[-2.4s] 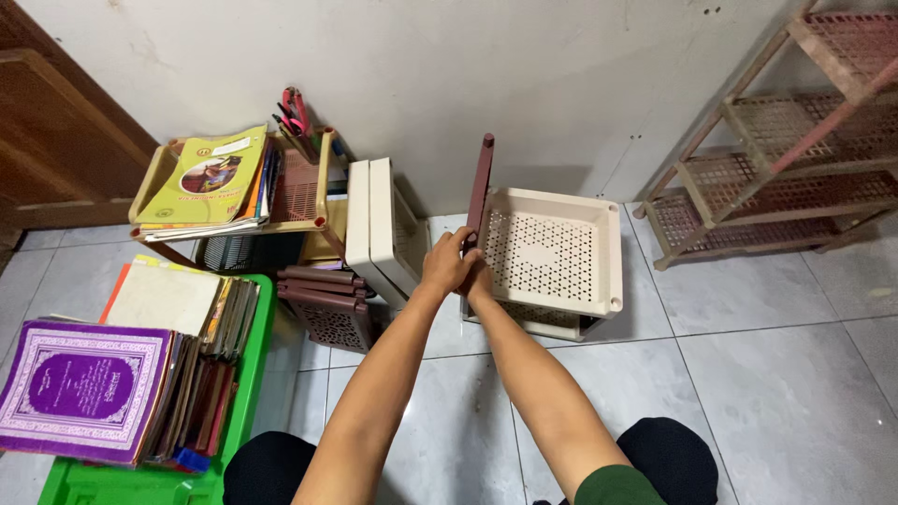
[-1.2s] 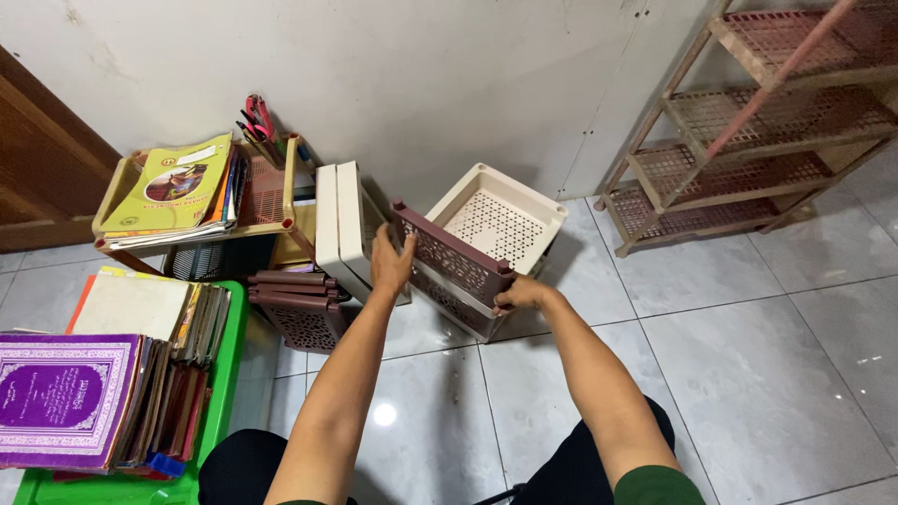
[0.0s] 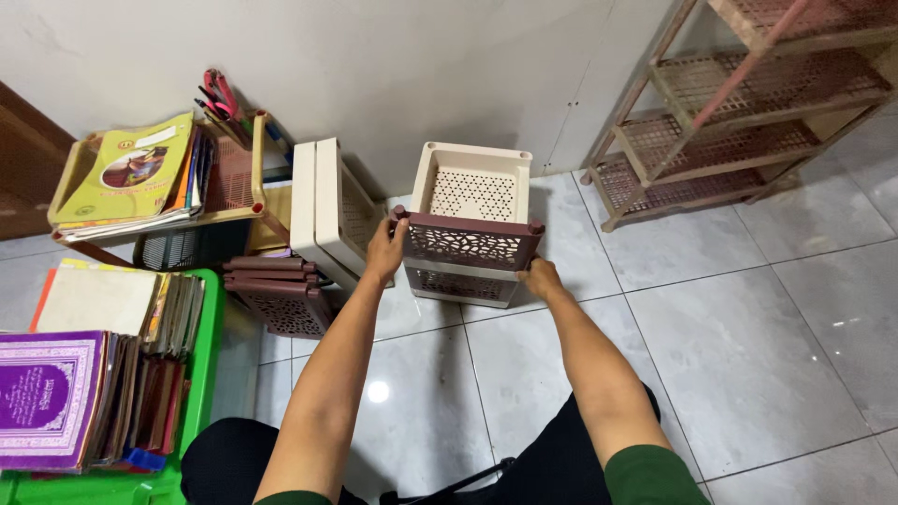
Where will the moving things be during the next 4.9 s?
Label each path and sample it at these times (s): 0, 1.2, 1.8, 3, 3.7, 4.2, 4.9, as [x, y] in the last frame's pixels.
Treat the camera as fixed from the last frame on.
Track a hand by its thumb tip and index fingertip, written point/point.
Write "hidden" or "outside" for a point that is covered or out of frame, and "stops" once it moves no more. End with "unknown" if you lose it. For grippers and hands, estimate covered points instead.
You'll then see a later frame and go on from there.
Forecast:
maroon lattice side panel: [467, 244] [467, 239] [469, 243] [475, 250] [467, 236] [409, 212] [312, 276]
left hand: [405, 220]/[395, 215] [406, 255]/[403, 234] [411, 265]/[409, 243] [413, 265]/[403, 250] [411, 261]/[401, 241] [379, 262]/[368, 243] [290, 304]/[276, 312]
right hand: [517, 274]/[523, 258] [447, 231]/[439, 212] [451, 233]/[443, 217] [519, 277]/[528, 268] [520, 256]/[528, 236] [480, 227]/[484, 210] [339, 275]/[343, 255]

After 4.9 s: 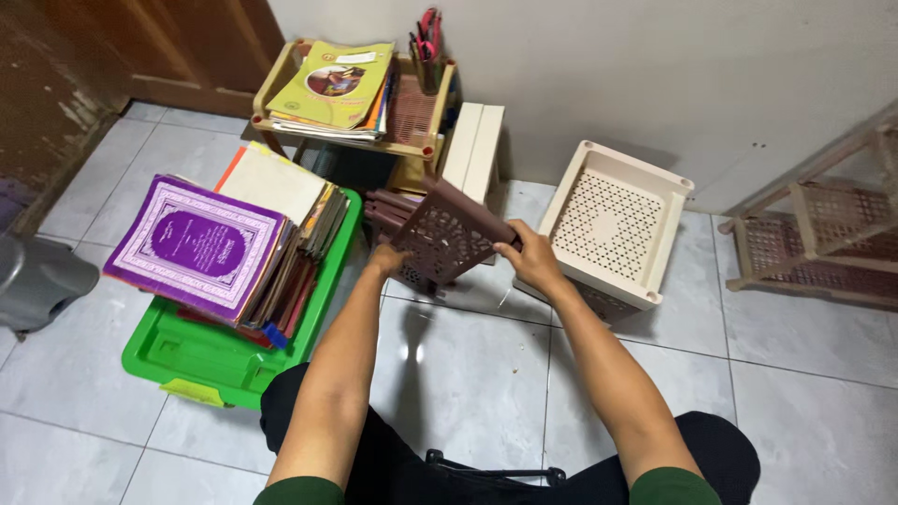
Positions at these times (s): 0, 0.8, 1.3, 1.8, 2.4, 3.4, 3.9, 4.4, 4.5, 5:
maroon lattice side panel: [449, 236] [404, 260] [407, 256] [411, 257] [398, 259] stops
cream perforated tray: [606, 226] [606, 226] [606, 226] [606, 226] [609, 231] [602, 236] [586, 226] [581, 225] [583, 224] [587, 219]
cream rack base with maroon sides: [596, 302] [596, 302] [596, 302] [596, 302] [569, 293] [573, 302] [563, 296] [560, 295] [561, 295] [566, 290]
left hand: [416, 253]/[398, 255] [386, 236]/[374, 230] [388, 230]/[370, 228] [405, 233]/[373, 235] [450, 228]/[445, 222] [543, 253]/[534, 249] [525, 251]/[513, 250] [519, 250]/[513, 245] [518, 251]/[513, 246] [527, 244]/[517, 239]
right hand: [495, 246]/[503, 228] [429, 269]/[435, 255] [440, 264]/[445, 254] [446, 267]/[452, 255] [598, 262]/[597, 259] [639, 297]/[657, 298] [632, 290]/[640, 285] [631, 287]/[633, 284] [634, 288]/[634, 286] [643, 282]/[643, 279]

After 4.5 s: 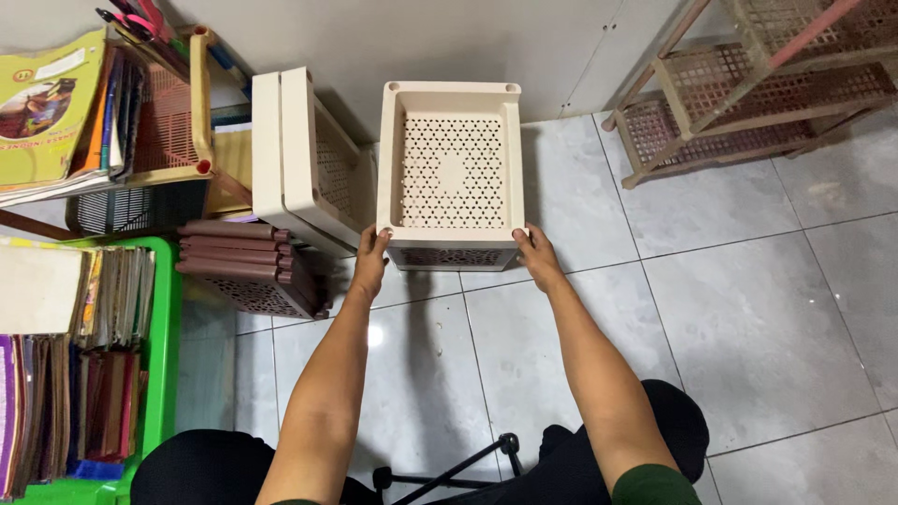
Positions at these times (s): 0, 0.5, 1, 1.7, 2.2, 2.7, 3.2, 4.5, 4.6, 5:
cream rack base with maroon sides: [452, 258] [453, 254] [455, 257] [456, 259] [454, 259] [452, 263] [428, 257] [402, 237] [400, 239] [397, 245]
left hand: [384, 234]/[381, 227] [386, 227]/[378, 220] [385, 231]/[391, 231] [371, 198]/[378, 207] [365, 188]/[380, 207] [368, 191]/[380, 206] [434, 198]/[406, 175] [512, 235]/[483, 184] [509, 237]/[487, 192] [509, 245]/[501, 207]
right hand: [516, 231]/[520, 224] [521, 224]/[524, 216] [523, 227]/[517, 227] [539, 189]/[527, 199] [537, 183]/[536, 172] [539, 180]/[527, 175] [529, 187]/[522, 190] [529, 225]/[537, 207] [519, 241]/[539, 214] [508, 245]/[536, 211]

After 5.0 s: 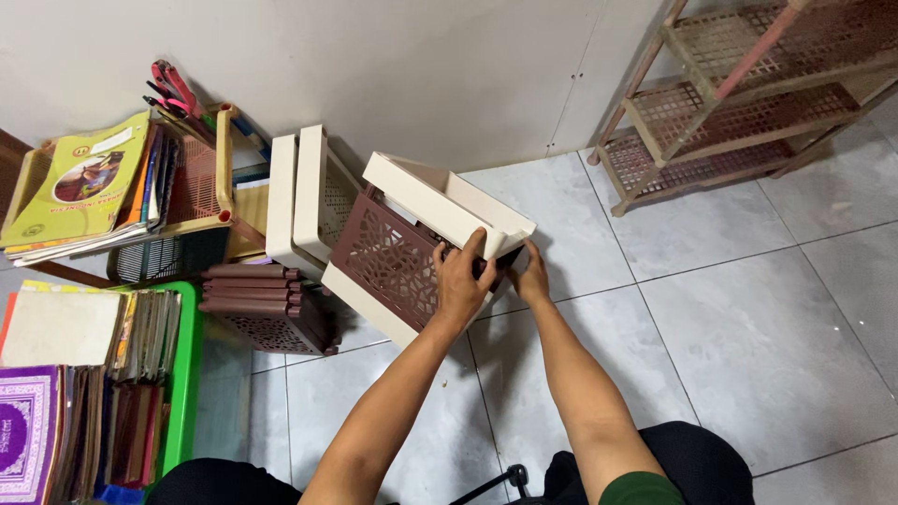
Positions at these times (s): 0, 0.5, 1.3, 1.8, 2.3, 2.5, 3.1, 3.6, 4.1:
cream perforated tray: [450, 205] [466, 210] [473, 212] [494, 210] [493, 194] [489, 197] [464, 198] [461, 208] [481, 202]
cream rack base with maroon sides: [396, 272] [406, 271] [408, 270] [431, 271] [462, 275] [478, 278] [470, 282] stops
left hand: [491, 262]/[480, 228] [506, 268]/[497, 238] [498, 277]/[497, 251] [492, 271]/[489, 243] [447, 227]/[435, 203] [414, 217]/[404, 196] [372, 230]/[365, 216] [373, 231]/[354, 222] [460, 247]/[459, 242]
right hand: [504, 270]/[527, 237] [522, 264]/[534, 248] [547, 247]/[560, 265] [565, 255]/[574, 250] [577, 229]/[578, 225] [575, 215]/[580, 210] [530, 204]/[555, 194] [490, 225]/[511, 204] [513, 222]/[522, 218]

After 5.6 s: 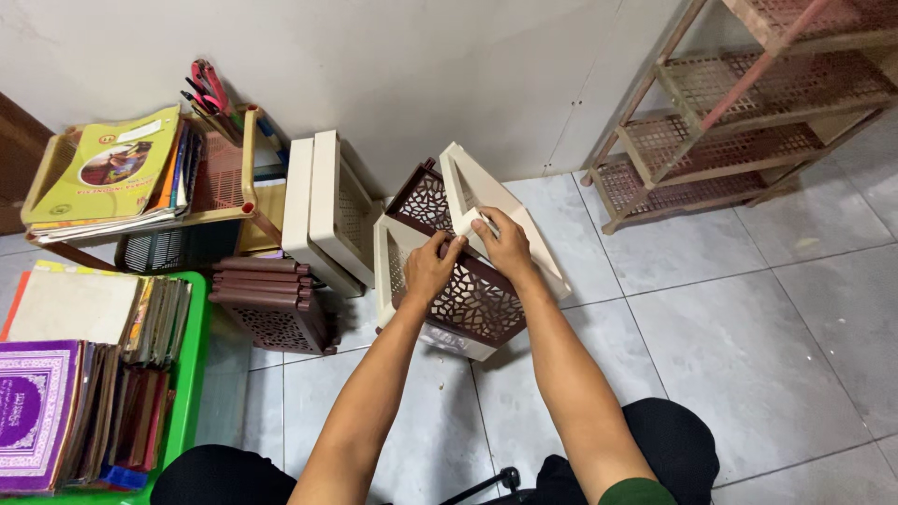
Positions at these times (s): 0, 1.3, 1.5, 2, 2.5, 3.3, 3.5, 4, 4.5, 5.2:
cream perforated tray: [505, 222] [488, 226] [496, 223] [505, 214] [499, 203] [498, 190] [506, 188] [553, 195] [534, 187] [490, 182]
cream rack base with maroon sides: [446, 285] [424, 274] [412, 257] [423, 234] [416, 208] [412, 218] [418, 219] [462, 258] [453, 262] [445, 274]
left hand: [463, 239]/[451, 241] [421, 196]/[394, 176] [456, 244]/[418, 204] [499, 283]/[486, 236] [468, 276]/[462, 214] [465, 270]/[438, 214] [459, 270]/[441, 220] [449, 270]/[444, 244] [397, 270]/[401, 249] [394, 278]/[386, 259]
right hand: [474, 220]/[479, 211] [471, 265]/[485, 254] [472, 255]/[491, 251] [491, 238]/[507, 241] [468, 233]/[488, 193] [481, 229]/[470, 217] [488, 222]/[477, 210] [514, 217]/[507, 207] [507, 218]/[499, 208] [463, 246]/[452, 240]

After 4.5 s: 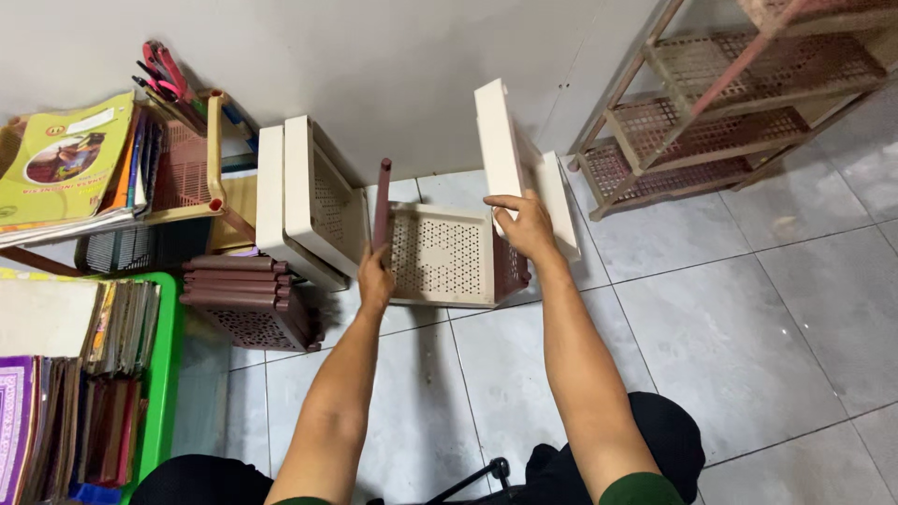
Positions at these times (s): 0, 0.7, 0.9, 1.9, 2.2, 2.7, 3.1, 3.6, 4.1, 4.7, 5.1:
cream perforated tray: [523, 180] [478, 175] [463, 168] [308, 122] [292, 134] [323, 159] [350, 171] [364, 177] [364, 178] [341, 181] [341, 179]
cream rack base with maroon sides: [441, 257] [433, 269] [427, 274] [437, 274] stops
left hand: [382, 265]/[386, 244] [379, 274]/[371, 255] [373, 224]/[371, 220] [284, 233]/[244, 179] [317, 256]/[256, 221] [355, 267]/[304, 239] [364, 277]/[329, 244] [376, 274]/[344, 243] [351, 256]/[349, 236] [330, 251]/[306, 221] [326, 252]/[306, 220]
right hand: [496, 212]/[488, 202] [450, 243]/[439, 236] [436, 257]/[424, 251] [410, 249]/[397, 246] [395, 123]/[356, 133] [354, 156]/[338, 146] [388, 185]/[376, 168] [387, 197]/[383, 178] [381, 205]/[383, 182] [349, 204]/[354, 185] [342, 198]/[349, 182]

